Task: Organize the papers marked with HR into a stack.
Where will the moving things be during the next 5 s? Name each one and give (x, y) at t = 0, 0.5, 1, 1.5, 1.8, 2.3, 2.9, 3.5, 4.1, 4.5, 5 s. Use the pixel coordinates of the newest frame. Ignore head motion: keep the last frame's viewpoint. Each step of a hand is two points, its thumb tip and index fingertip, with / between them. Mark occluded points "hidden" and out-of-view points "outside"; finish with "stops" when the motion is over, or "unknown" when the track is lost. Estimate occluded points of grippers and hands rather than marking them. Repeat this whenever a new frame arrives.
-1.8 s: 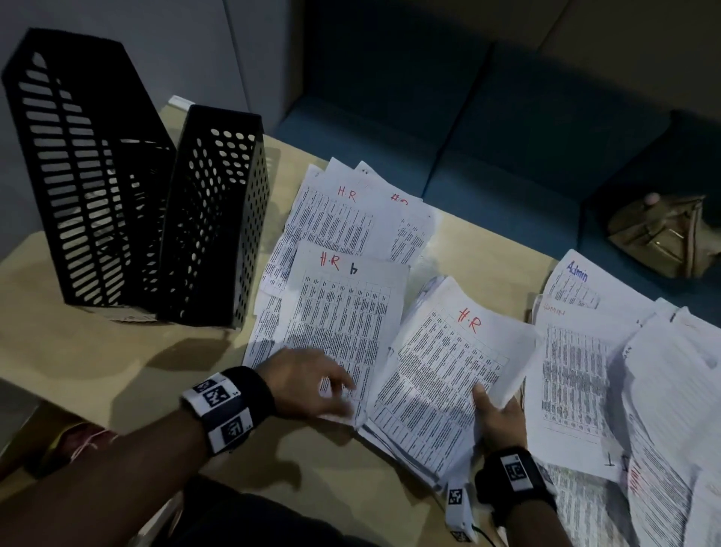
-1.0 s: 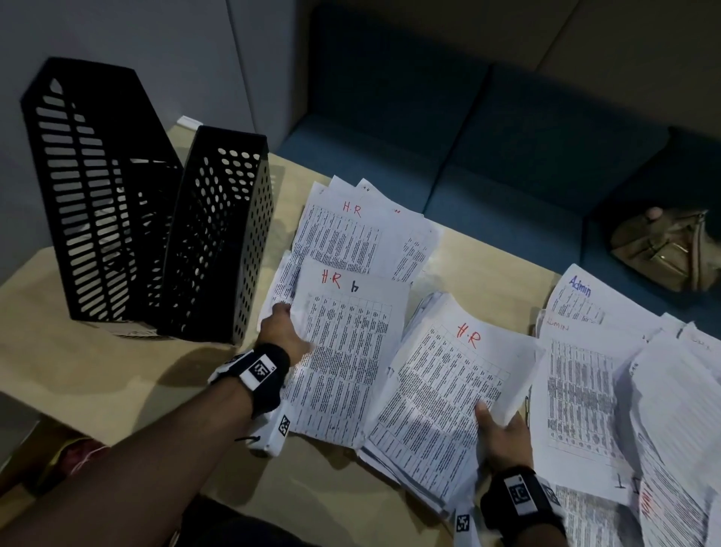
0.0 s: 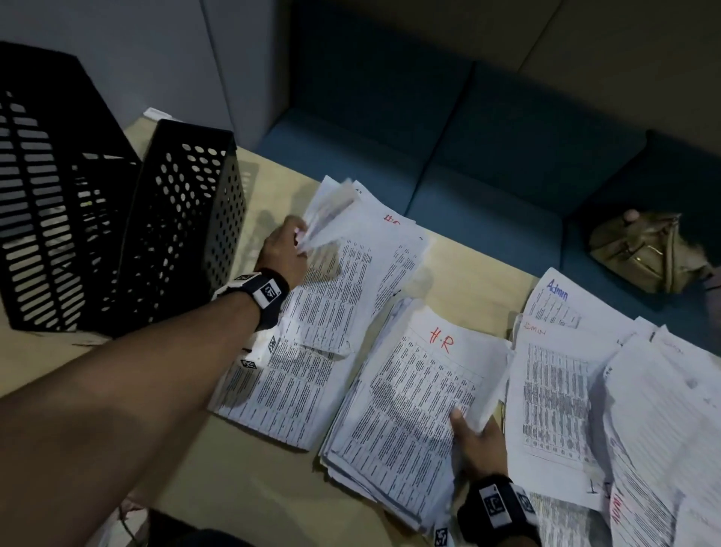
thick stack of HR papers: (413, 412) (414, 448) (408, 438) (403, 421) (403, 416) (403, 413) (406, 412) (431, 432) (373, 458) (362, 451) (358, 447)
sheet marked H.R b: (335, 276) (427, 300) (424, 410) (421, 405) (417, 400) (416, 403) (418, 400) hidden hidden hidden hidden
sheet marked H.R in red: (282, 389) (282, 389) (282, 389) (310, 352) (304, 360) (341, 279) (346, 258) (388, 440) (357, 473) (358, 462) (358, 447)
few sheets marked H.R: (397, 254) (397, 254) (397, 254) (397, 254) (397, 254) (392, 228) (394, 191) (461, 372) (431, 364) hidden hidden
left hand: (300, 254)/(304, 231) (378, 272)/(371, 269) (384, 368)/(377, 336) (301, 322)/(255, 282) (292, 329)/(252, 297) (317, 226)/(308, 233) (331, 223)/(321, 211) (373, 377)/(367, 361) (398, 347)/(415, 305) (405, 378)/(411, 336) (355, 319)/(349, 296)
right hand: (457, 406)/(470, 405) (455, 408)/(462, 411) (491, 405)/(465, 405) (444, 406)/(459, 409) (445, 406)/(460, 409) (445, 405)/(464, 404) (446, 406)/(463, 402) (493, 401)/(481, 401) (432, 413)/(437, 397) (423, 412)/(442, 389) (423, 375)/(450, 360)

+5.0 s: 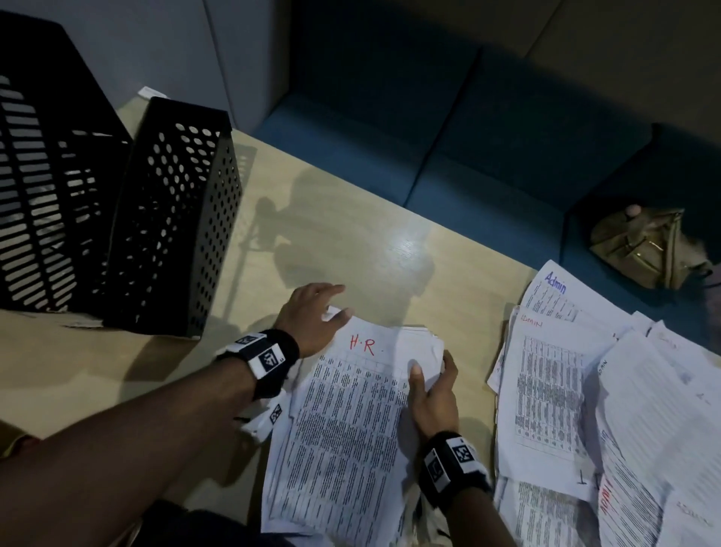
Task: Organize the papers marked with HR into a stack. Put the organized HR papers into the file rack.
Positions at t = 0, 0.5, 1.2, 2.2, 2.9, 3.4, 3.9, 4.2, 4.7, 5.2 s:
thick stack of HR papers: (349, 434) (338, 425) (333, 438) (400, 290) (406, 284) (329, 315) (93, 94) (68, 46) (65, 58) (161, 158)
sheet marked H.R in red: (349, 434) (335, 427) (330, 440) hidden hidden hidden hidden hidden hidden hidden
left hand: (349, 307)/(344, 284) (329, 303)/(331, 307) (316, 302)/(307, 317) (355, 297)/(348, 253) (352, 267)/(337, 204) (265, 284)/(272, 276) outside outside outside (120, 205)/(140, 191)
right hand: (417, 364)/(444, 350) (393, 344)/(429, 315) (413, 340)/(419, 343) (427, 308)/(461, 292) (421, 287)/(440, 281) (362, 283)/(373, 271) (207, 229)/(230, 204) (145, 185)/(174, 127) (112, 166)/(130, 132) (165, 207)/(161, 191)

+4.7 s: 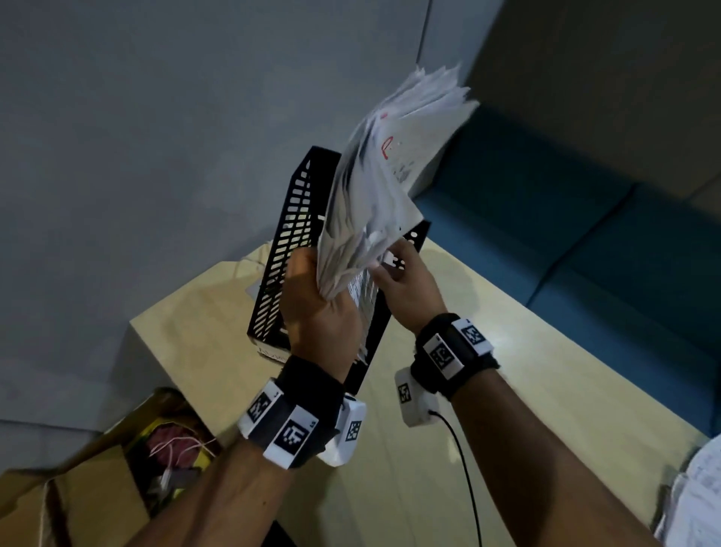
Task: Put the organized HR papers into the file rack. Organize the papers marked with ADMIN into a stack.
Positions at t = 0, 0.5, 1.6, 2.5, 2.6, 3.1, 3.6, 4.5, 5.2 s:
thick stack of HR papers: (377, 192) (389, 249) hidden hidden hidden hidden hidden (668, 449) (668, 449)
stack of ADMIN papers: outside outside outside outside outside outside (651, 546) outside outside
left hand: (333, 261)/(332, 253) (365, 287)/(378, 279) outside outside outside outside/(670, 526) (649, 511)/(623, 494) outside/(606, 519) outside/(640, 516)
right hand: (370, 259)/(382, 235) (381, 290)/(378, 275) outside outside outside outside outside outside outside

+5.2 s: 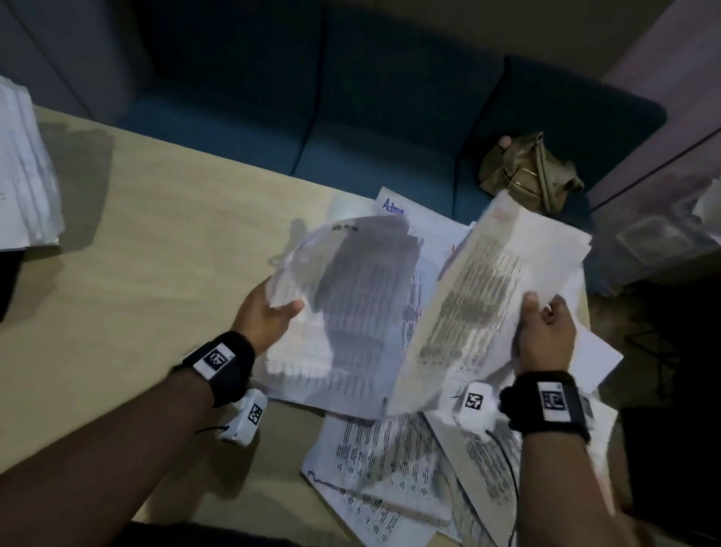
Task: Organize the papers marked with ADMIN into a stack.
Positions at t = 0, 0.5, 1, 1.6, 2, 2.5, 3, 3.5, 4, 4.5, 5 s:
stack of ADMIN papers: (338, 316) (323, 360) (306, 389) (302, 406) (293, 392) (308, 371) (336, 377) (307, 367) (291, 364) (299, 361) (308, 370)
sheet marked ADMIN and I.T: (484, 305) (325, 354) (312, 384) (307, 394) (296, 382) (308, 360) hidden hidden hidden hidden hidden
sheet marked ADMIN and I.T: (376, 297) (376, 297) (376, 297) (376, 297) (385, 309) (454, 273) (336, 364) (307, 358) (293, 355) (302, 355) hidden
sheet marked ADMIN and I.T: hidden (503, 426) (503, 426) (503, 426) (503, 426) (503, 426) (503, 426) (476, 450) (413, 384) (516, 258) (324, 342)
left hand: (302, 296)/(296, 279) (284, 293)/(293, 283) (300, 314)/(312, 280) (292, 340)/(286, 322) (273, 323)/(264, 306) (284, 303)/(280, 293) (316, 308)/(304, 290) (284, 306)/(275, 282) (270, 307)/(262, 285) (276, 303)/(266, 278) (287, 283)/(284, 277)
right hand: (529, 290)/(528, 295) (392, 317)/(403, 311) (371, 316)/(384, 286) (383, 298)/(382, 299) (417, 315)/(444, 309) (499, 284)/(507, 277) (391, 343)/(413, 320) (505, 399)/(521, 393) (453, 368)/(479, 370) (566, 257)/(561, 276) (370, 332)/(377, 328)

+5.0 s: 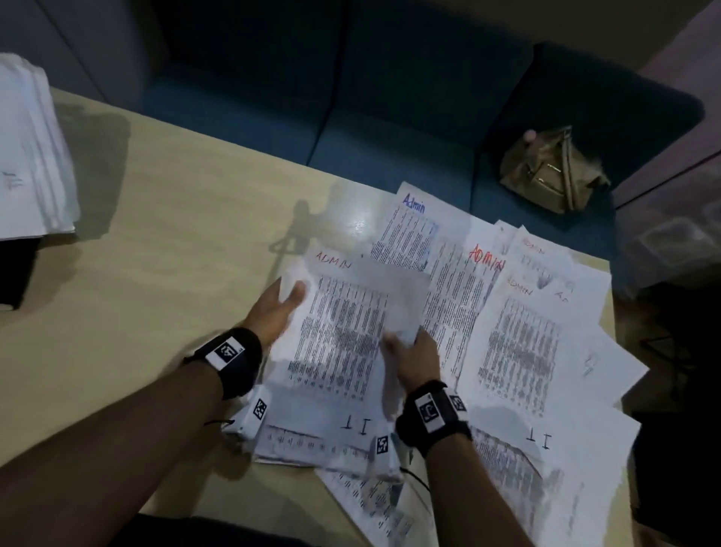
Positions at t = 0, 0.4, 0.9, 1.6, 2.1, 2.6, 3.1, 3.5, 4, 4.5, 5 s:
stack of ADMIN papers: (327, 372) (302, 409) (290, 424) (321, 369) (328, 367) (327, 369) (339, 376) (327, 378) (314, 423) (319, 429) (351, 371)
sheet marked ADMIN and I.T: (344, 344) (309, 388) (292, 414) (330, 370) (337, 363) (333, 365) hidden hidden hidden hidden hidden
sheet marked ADMIN and I.T: (520, 359) (520, 359) (520, 359) (514, 354) (481, 333) (519, 273) (363, 358) (335, 373) (318, 415) (321, 420) (364, 374)
sheet marked Admin in blue: (411, 235) (411, 235) (411, 235) (411, 235) (411, 235) (411, 235) (411, 235) (411, 235) (411, 235) (417, 268) (558, 362)
sheet marked ADMIN and I.T: (606, 367) (606, 367) (606, 367) (606, 367) (606, 367) (606, 367) (606, 367) (606, 367) (606, 367) (606, 367) (635, 380)
left hand: (306, 280)/(301, 273) (295, 334)/(303, 290) (291, 322)/(288, 313) (306, 294)/(307, 286) (312, 296)/(307, 289) (311, 295)/(306, 285) (309, 278)/(314, 289) (304, 311)/(294, 279) (300, 347)/(316, 312) (304, 350)/(307, 327) (341, 302)/(330, 284)
right hand: (388, 333)/(395, 329) (367, 318)/(392, 278) (343, 328)/(346, 308) (520, 387)/(569, 396) (520, 346)/(528, 355) (562, 282)/(567, 280) (414, 357)/(429, 331) (390, 341)/(414, 304) (362, 334)/(362, 311) (448, 303)/(472, 299) (595, 400)/(602, 417)

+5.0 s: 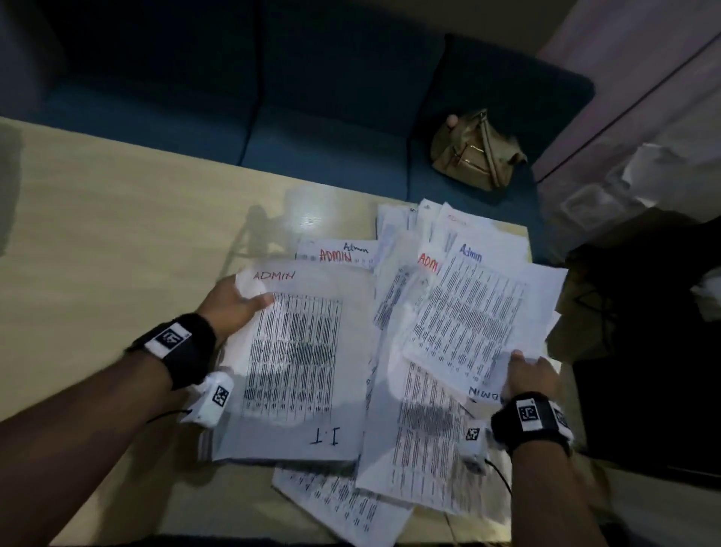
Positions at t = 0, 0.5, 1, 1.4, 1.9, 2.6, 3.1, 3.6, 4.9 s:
sheet marked ADMIN and I.T: (295, 356) (307, 353) (280, 337) hidden hidden hidden hidden hidden hidden
sheet marked Admin in blue: (479, 318) (484, 334) (367, 341) (308, 367) (316, 363) (321, 364) (320, 363) (323, 362) hidden
sheet marked ADMIN and I.T: (546, 325) (418, 335) hidden hidden hidden hidden hidden hidden hidden
sheet with bold red ADMIN: (428, 434) (428, 434) (428, 434) (428, 434) (445, 416) (482, 428) (446, 420) (454, 403) hidden
sheet with bold red ADMIN: (408, 276) (408, 276) (408, 276) (408, 276) (408, 276) (408, 276) (408, 276) (408, 276) (432, 354)
left hand: (275, 294)/(264, 279) (278, 310)/(270, 297) (268, 303)/(272, 301) (282, 318)/(269, 296) (277, 321)/(270, 296) (278, 322)/(275, 295) (277, 322)/(273, 296) (276, 321)/(275, 295) (274, 322)/(277, 310)
right hand: (520, 349)/(529, 364) (496, 363)/(525, 371) (411, 346)/(430, 336) (380, 340)/(396, 323) (449, 361)/(492, 351) (505, 367)/(510, 375) (480, 367)/(496, 360) (477, 340)/(486, 338) (492, 333)/(492, 339)

